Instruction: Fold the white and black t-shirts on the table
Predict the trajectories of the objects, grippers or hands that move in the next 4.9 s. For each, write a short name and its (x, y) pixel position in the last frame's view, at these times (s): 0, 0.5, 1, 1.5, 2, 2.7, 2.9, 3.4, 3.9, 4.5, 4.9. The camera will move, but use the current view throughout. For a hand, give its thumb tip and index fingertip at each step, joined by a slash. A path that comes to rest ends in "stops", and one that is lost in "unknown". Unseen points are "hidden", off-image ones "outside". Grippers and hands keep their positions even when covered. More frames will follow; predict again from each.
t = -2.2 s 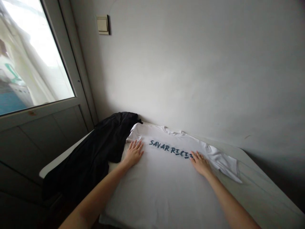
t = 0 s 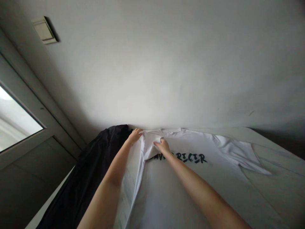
white printed t-shirt: (181, 183) (181, 178) (185, 179) (186, 180) (185, 181) (184, 179) (183, 181) (185, 186) (192, 204) (199, 205) (203, 204)
left hand: (141, 134)/(143, 132) (147, 131)/(147, 132) (158, 132)/(157, 133) (158, 133)/(156, 131) (150, 132)/(151, 132) (155, 140)/(154, 134) (157, 140)/(155, 134) (158, 140)/(157, 134) (156, 175)/(153, 172) outside outside
right hand: (154, 141)/(156, 142) (162, 139)/(160, 139) (173, 140)/(171, 141) (176, 146)/(177, 141) unknown

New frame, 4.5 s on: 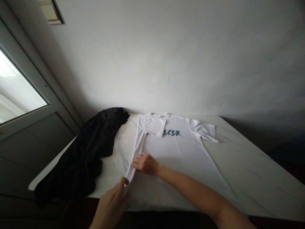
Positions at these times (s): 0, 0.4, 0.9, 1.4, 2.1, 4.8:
left hand: (122, 198)/(129, 187) (138, 215)/(147, 206) (128, 177)/(129, 176) (134, 171)/(134, 165) (137, 154)/(141, 149) unknown
right hand: (134, 166)/(133, 166) (143, 183)/(143, 183) (140, 209)/(135, 206) (142, 163)/(139, 155) (137, 228)/(125, 207) (198, 141)/(197, 138)

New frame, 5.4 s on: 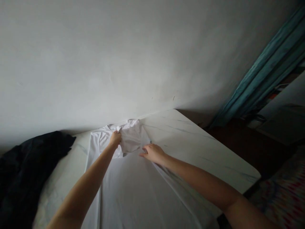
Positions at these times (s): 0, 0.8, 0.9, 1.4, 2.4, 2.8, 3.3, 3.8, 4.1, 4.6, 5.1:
white printed t-shirt: (131, 172) (127, 166) (128, 166) (127, 166) (129, 168) (129, 170) (129, 184) (127, 186) (127, 185) (123, 186) (124, 189)
left hand: (122, 134)/(123, 133) (119, 136)/(121, 135) (119, 136)/(120, 135) (118, 139)/(115, 134) (131, 136)/(131, 129) (131, 136)/(131, 130) (141, 152)/(146, 152) (140, 149)/(144, 148) (141, 150)/(143, 150) (166, 214)/(172, 205) outside
right hand: (142, 150)/(143, 149) (138, 121)/(136, 121) (138, 121)/(136, 121) (138, 122)/(135, 121) (136, 129)/(136, 123) (142, 136)/(140, 132) (184, 200)/(186, 194) outside outside outside outside

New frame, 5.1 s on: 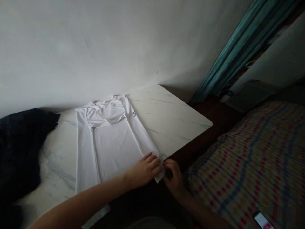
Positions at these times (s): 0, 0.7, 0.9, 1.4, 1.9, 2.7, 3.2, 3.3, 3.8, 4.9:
white printed t-shirt: (113, 145) (113, 143) (115, 148) (116, 143) (117, 136) (116, 135) (116, 137) (116, 137) (116, 140) (111, 145)
left hand: (159, 173)/(161, 170) (149, 183)/(150, 176) (115, 137)/(118, 129) (94, 129)/(95, 122) (99, 114)/(96, 112) (97, 111)/(92, 110) (103, 121)/(106, 116) (103, 121)/(105, 117) (120, 117)/(121, 111) (131, 177)/(140, 158)
right hand: (164, 171)/(164, 169) (162, 154)/(155, 151) (135, 129)/(130, 123) (119, 120)/(118, 113) (119, 101)/(115, 100) (117, 103)/(115, 103) (118, 108)/(116, 105) (118, 108)/(116, 105) (122, 118)/(121, 113) (157, 163)/(147, 157)

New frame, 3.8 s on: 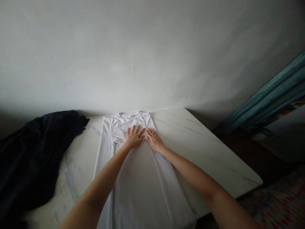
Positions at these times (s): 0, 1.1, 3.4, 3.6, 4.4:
white printed t-shirt: (136, 162) (135, 174) (130, 154) (130, 138) (129, 136)
left hand: (144, 136)/(145, 129) outside/(168, 206) (94, 142)/(93, 150) (103, 117)/(104, 122) (109, 115)/(108, 116)
right hand: (145, 137)/(144, 130) (189, 222)/(174, 205) (162, 135)/(160, 139) (149, 112)/(150, 116) (145, 113)/(146, 113)

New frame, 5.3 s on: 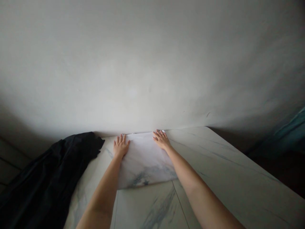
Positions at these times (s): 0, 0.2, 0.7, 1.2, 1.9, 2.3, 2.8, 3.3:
white printed t-shirt: (144, 159) (144, 159) (145, 156) (145, 156) (144, 158) (145, 162) (153, 202) (154, 200)
left hand: (129, 141)/(125, 135) (128, 141)/(123, 135) (142, 153)/(138, 145) (121, 180)/(113, 169) (114, 183)/(112, 182) (113, 188)/(110, 190) outside outside/(147, 205)
right hand: (153, 138)/(153, 132) (154, 138)/(154, 132) (145, 152)/(146, 146) (177, 166)/(178, 158) (182, 174)/(187, 179) (184, 177)/(194, 187) outside outside/(151, 208)

